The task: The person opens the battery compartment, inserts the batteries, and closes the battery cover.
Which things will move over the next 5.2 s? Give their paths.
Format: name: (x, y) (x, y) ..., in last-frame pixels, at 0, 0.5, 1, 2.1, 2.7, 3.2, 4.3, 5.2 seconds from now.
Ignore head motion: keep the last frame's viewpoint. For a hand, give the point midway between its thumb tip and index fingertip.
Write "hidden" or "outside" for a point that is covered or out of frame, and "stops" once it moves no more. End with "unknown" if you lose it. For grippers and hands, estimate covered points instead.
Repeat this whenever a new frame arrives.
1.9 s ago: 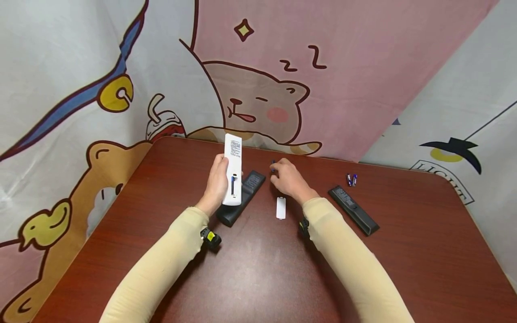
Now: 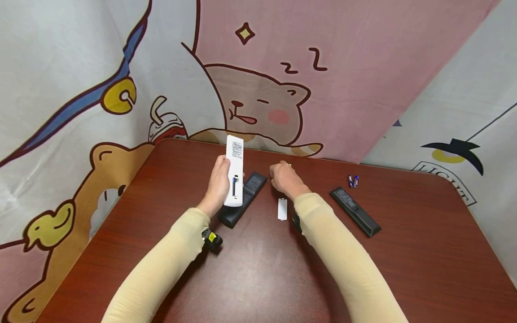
blue and black battery: hidden (272, 176) (274, 176) (271, 178) (265, 184) (259, 189) (246, 188) (244, 189)
right hand: (280, 180) (283, 176) (284, 179) (282, 184) (274, 188) (269, 193) (255, 196) (251, 196)

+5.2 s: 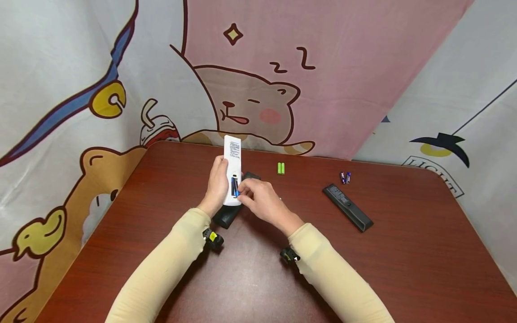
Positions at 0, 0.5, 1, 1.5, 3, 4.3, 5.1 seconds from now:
right hand: (244, 196) (245, 195) (245, 194) (246, 195) (251, 194) (270, 193) (278, 194)

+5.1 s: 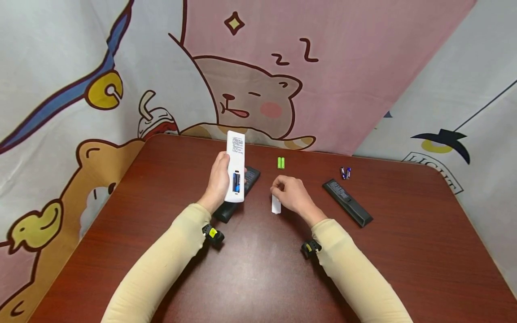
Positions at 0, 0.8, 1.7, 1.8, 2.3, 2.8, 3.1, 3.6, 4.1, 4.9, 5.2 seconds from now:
white battery cover: (276, 204) (275, 203) (276, 204) (276, 204) (276, 202) (274, 200) (273, 198) (272, 195) (267, 192) (260, 189) (256, 188)
right hand: (279, 190) (280, 195) (280, 198) (280, 198) (280, 195) (279, 193) (278, 191) (275, 187) (271, 184) (266, 180) (262, 180)

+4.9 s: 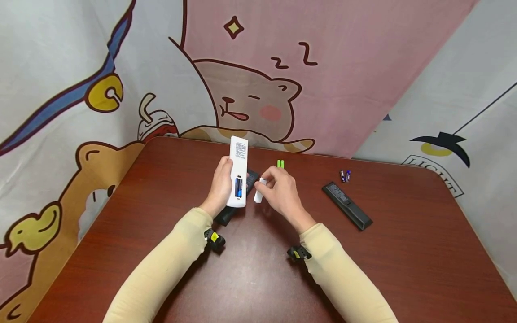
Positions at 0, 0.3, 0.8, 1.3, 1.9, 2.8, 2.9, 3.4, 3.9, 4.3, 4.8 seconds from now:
white battery cover: (259, 191) (255, 191) (249, 190) (246, 189) (244, 190) (243, 189) stops
right hand: (265, 183) (262, 182) (257, 180) (254, 180) (251, 182) stops

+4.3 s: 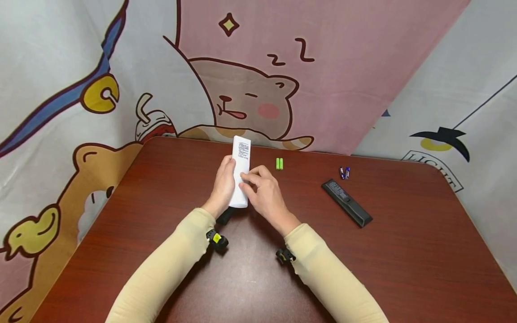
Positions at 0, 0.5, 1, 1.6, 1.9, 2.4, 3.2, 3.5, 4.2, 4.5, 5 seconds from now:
white remote control: (240, 171) (242, 172) (240, 174) (231, 173) (226, 171) (217, 172) (199, 180) (196, 182) (193, 184) (191, 184) (187, 186)
white battery cover: (240, 188) (239, 189) (237, 190) (229, 187) (223, 186) (213, 186) (195, 193) (190, 194) (186, 196) stops
left hand: (243, 159) (243, 159) (242, 159) (238, 159) (234, 158) (225, 159) (210, 168) (207, 170) (199, 174) (197, 175) (194, 176)
right hand: (246, 180) (248, 181) (253, 182) (264, 180) (270, 179) (278, 180) (286, 182) (289, 182) (293, 182) stops

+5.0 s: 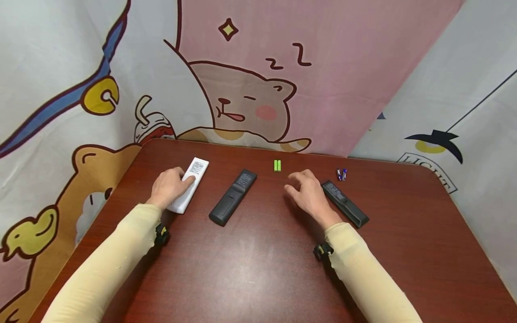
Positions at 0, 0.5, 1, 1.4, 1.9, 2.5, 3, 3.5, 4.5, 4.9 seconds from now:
black remote control: (233, 196) (233, 196) (233, 196) (233, 196) (233, 196) (233, 196) (233, 196) (234, 197) (237, 186) (238, 182)
left hand: (192, 178) (191, 177) (197, 173) (211, 177) (226, 188) (235, 194) (238, 196) (239, 199) (242, 185) (244, 179)
right hand: (294, 182) (294, 181) (293, 181) (295, 182) (294, 183) (293, 182) (289, 181) (281, 180) (271, 182) (265, 182)

